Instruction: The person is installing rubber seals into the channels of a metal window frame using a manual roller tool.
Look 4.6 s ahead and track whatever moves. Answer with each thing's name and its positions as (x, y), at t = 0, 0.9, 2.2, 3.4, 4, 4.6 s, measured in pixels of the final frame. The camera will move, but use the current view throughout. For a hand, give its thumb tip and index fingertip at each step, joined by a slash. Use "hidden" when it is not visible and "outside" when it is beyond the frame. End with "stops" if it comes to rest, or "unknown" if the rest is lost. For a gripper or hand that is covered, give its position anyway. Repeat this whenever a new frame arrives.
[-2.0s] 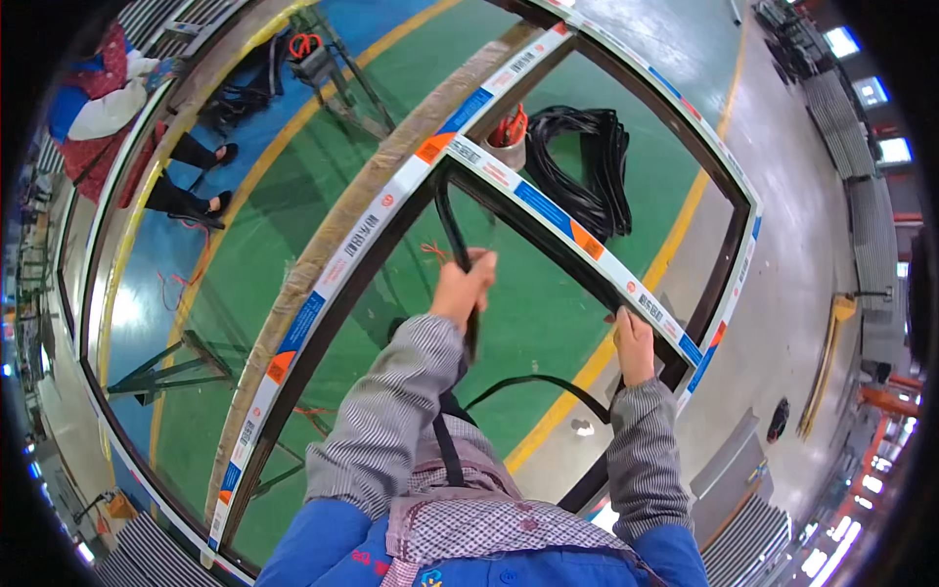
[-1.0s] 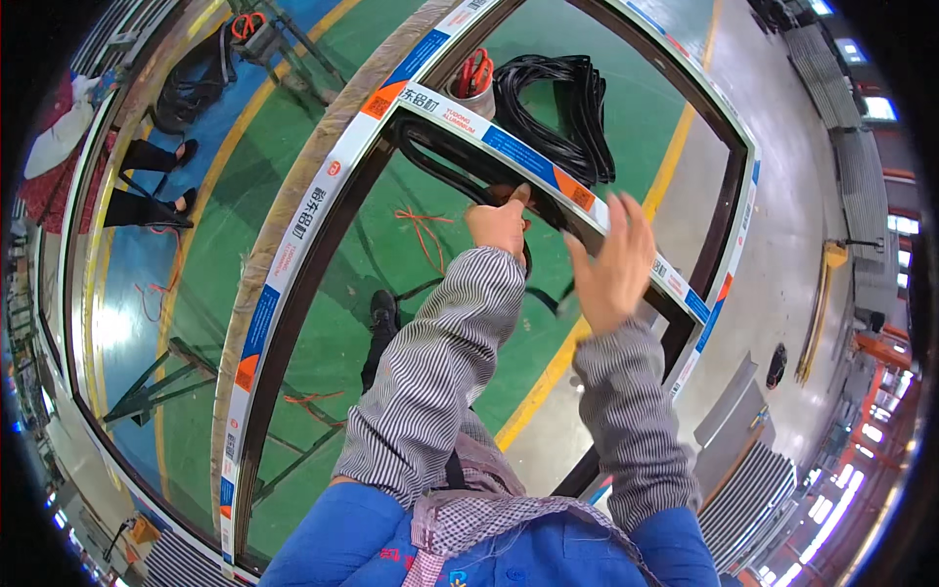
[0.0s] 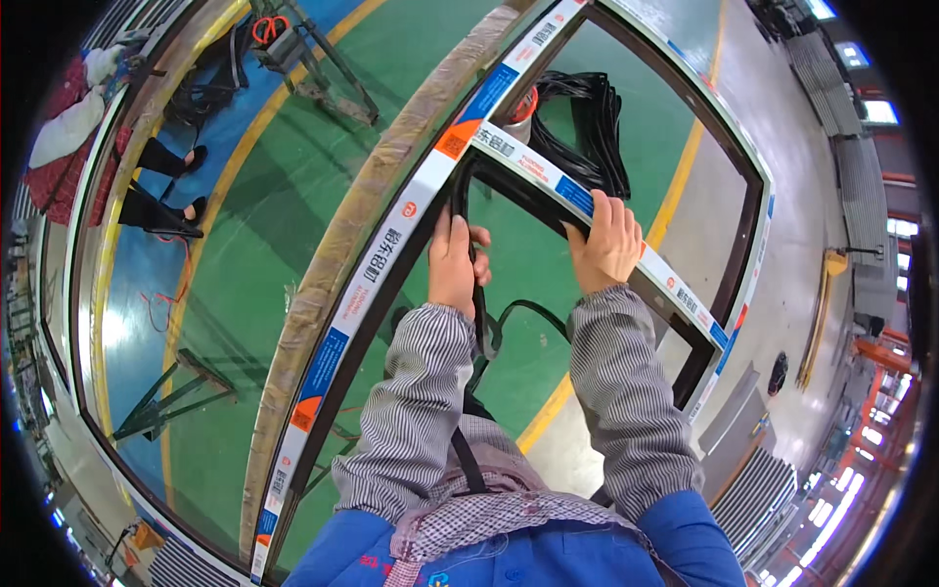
black rubber window seal loop: (461, 194) (523, 218) (485, 295) (556, 231) (505, 212) (499, 212)
left hand: (463, 218)/(459, 198) (458, 297)/(460, 271) (393, 368)/(379, 337) (541, 205)/(528, 210) stops
right hand: (571, 228)/(596, 189) (600, 302)/(619, 288) (587, 383)/(579, 360) (628, 298)/(618, 285) (562, 228)/(586, 175) (557, 218)/(574, 174)

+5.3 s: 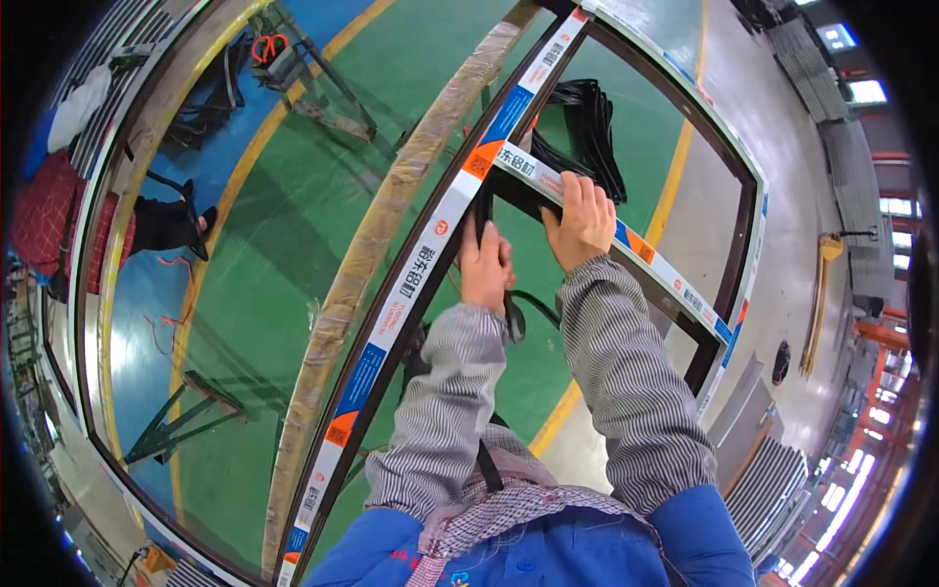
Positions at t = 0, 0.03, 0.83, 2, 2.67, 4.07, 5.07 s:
black rubber window seal loop: (484, 213) (486, 215) (486, 215) (485, 206) (435, 386) (402, 337) (385, 390)
left hand: (487, 226)/(471, 208) (490, 234)/(474, 214) (498, 227)/(476, 206) (482, 215)/(488, 216) (445, 435)/(438, 414) (387, 348)/(347, 310) (448, 369)/(446, 351)
right hand: (549, 215)/(563, 175) (549, 217)/(563, 174) (530, 194)/(546, 168) (519, 224)/(540, 183) (429, 315)/(424, 341) (413, 323)/(383, 292) (429, 295)/(385, 273)

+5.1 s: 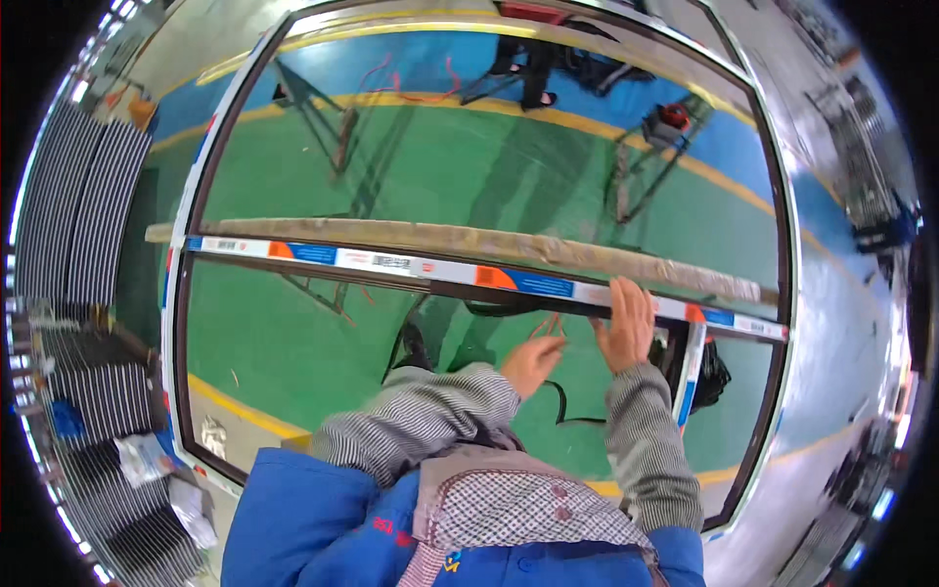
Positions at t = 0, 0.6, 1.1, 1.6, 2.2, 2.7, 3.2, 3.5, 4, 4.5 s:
black rubber window seal loop: (514, 308) (385, 333) (281, 320) (217, 317) (157, 270) (189, 252) (209, 247) (228, 253) (216, 250) (231, 249)
left hand: (557, 351)/(563, 345) (323, 299)/(332, 297) (310, 328)/(317, 320) (268, 360)/(254, 361) (163, 345)/(172, 335) (196, 292)/(210, 294) (206, 278)/(223, 278) (240, 248)/(250, 264) (228, 242)/(239, 250) (247, 251)/(255, 254)
right hand: (602, 317)/(617, 282) (452, 306)/(446, 276) (260, 319)/(280, 323) (173, 311)/(179, 315) (201, 285)/(210, 296) (224, 275)/(227, 268) (240, 258)/(249, 257) (243, 257)/(253, 255) (232, 248)/(219, 222) (243, 251)/(231, 224)

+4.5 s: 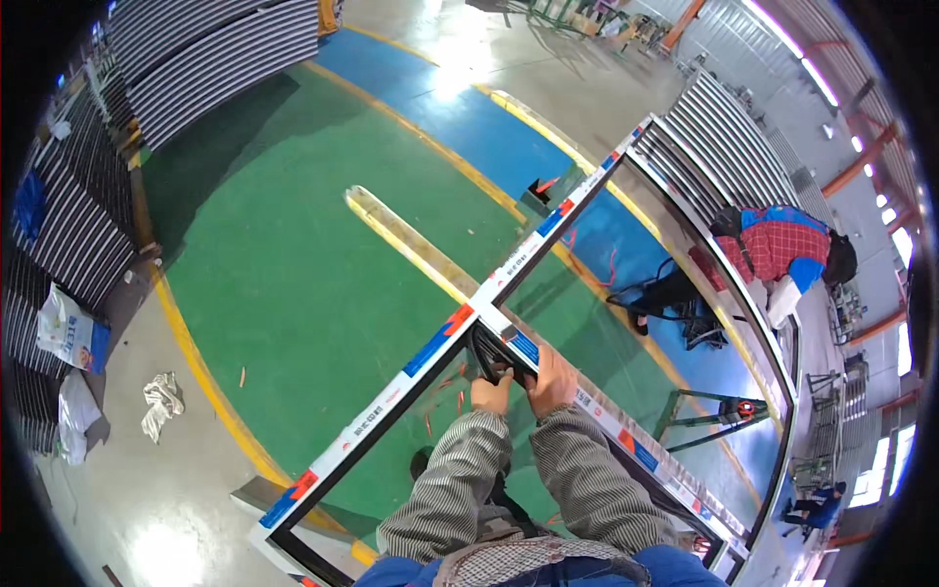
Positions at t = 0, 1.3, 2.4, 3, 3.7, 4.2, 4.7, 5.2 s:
black rubber window seal loop: (490, 352) (465, 341) (464, 344) (458, 338) (367, 463) (321, 474) (318, 476) (350, 435)
left hand: (512, 373)/(503, 374) (454, 356)/(450, 345) (453, 352)/(461, 349) (441, 345)/(446, 355) (407, 518)/(397, 500) (310, 506)/(301, 504) (304, 505)/(298, 502) (346, 465)/(331, 446)
right hand: (528, 380)/(542, 348) (479, 342)/(495, 316) (478, 338)/(498, 313) (470, 336)/(490, 307) (375, 412)/(368, 436) (367, 411)/(372, 422) (369, 416)/(373, 419) (371, 413)/(370, 412)

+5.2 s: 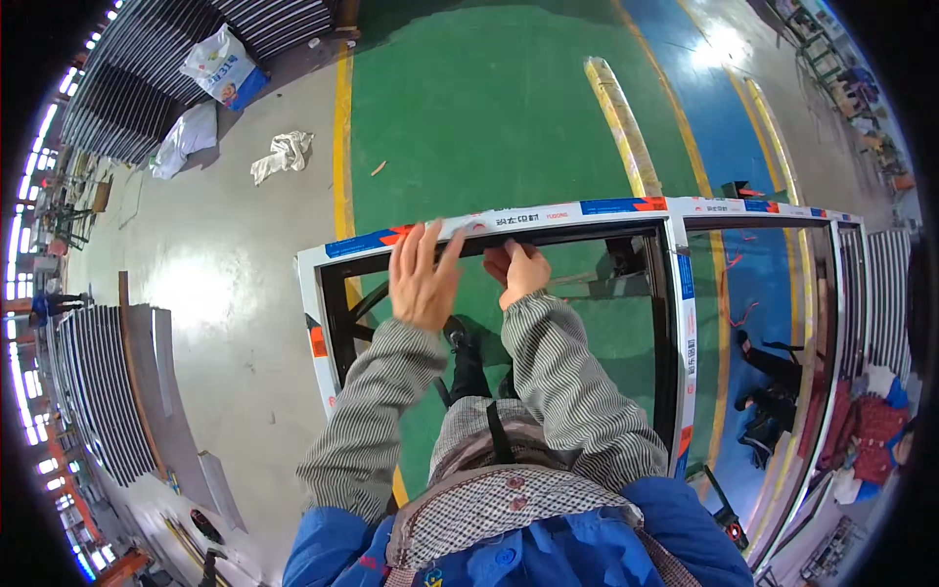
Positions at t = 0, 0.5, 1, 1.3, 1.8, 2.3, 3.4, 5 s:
black rubber window seal loop: (472, 248) (388, 287) (401, 282) (400, 284) (405, 282) (375, 300) (360, 297) (398, 452)
left hand: (453, 264)/(458, 233) (473, 243)/(484, 197) (485, 240)/(495, 197) (490, 243)/(492, 200) (523, 236)/(522, 197) (431, 347)/(414, 338) (384, 316)/(375, 311) (436, 478)/(435, 479)
right hand: (507, 242)/(507, 241) (509, 243)/(505, 239) (526, 229)/(519, 194) (528, 236)/(514, 200) (567, 231)/(557, 194) (434, 276)/(394, 259) (351, 255)/(334, 223) (371, 399)/(386, 415)

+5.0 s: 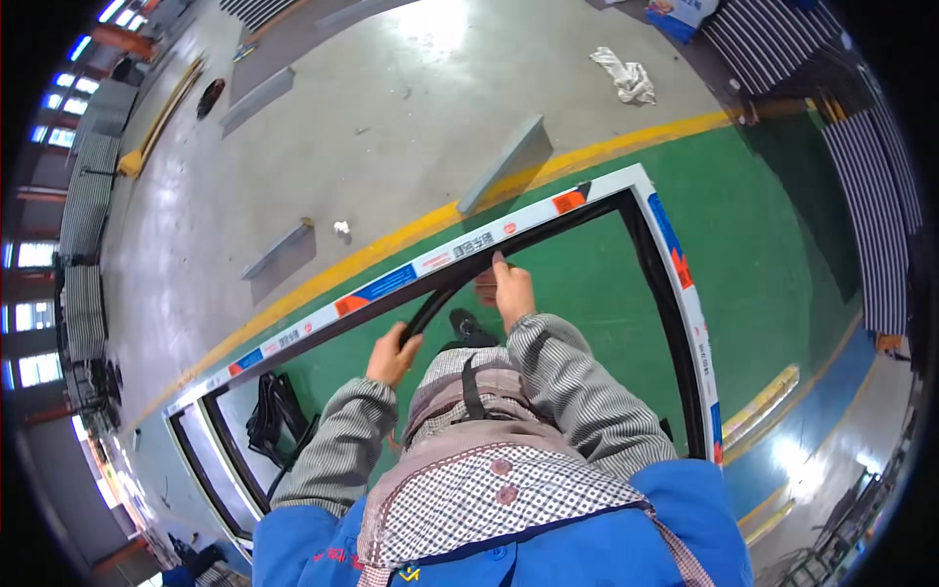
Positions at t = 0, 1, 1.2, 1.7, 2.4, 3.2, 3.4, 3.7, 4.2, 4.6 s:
black rubber window seal loop: (440, 296) (421, 290) (431, 293) (470, 264) (482, 262) (355, 401) (343, 414) (340, 404) (273, 393) (196, 408)
left hand: (422, 343)/(415, 339) (406, 316)/(391, 306) (426, 323)/(411, 301) (458, 263)/(461, 221) (460, 264)/(466, 219) (474, 250)/(469, 228) (414, 345)/(393, 312) (292, 438)/(290, 435) (280, 433)/(277, 431) (203, 454)/(202, 451)
right hand: (496, 257)/(480, 275) (486, 256)/(484, 255) (487, 256)/(486, 254) (480, 257)/(481, 255) (495, 243)/(482, 219) (503, 245)/(489, 217) (516, 249)/(497, 212) (476, 285)/(454, 247) (324, 372)/(300, 349) (262, 394)/(239, 382)

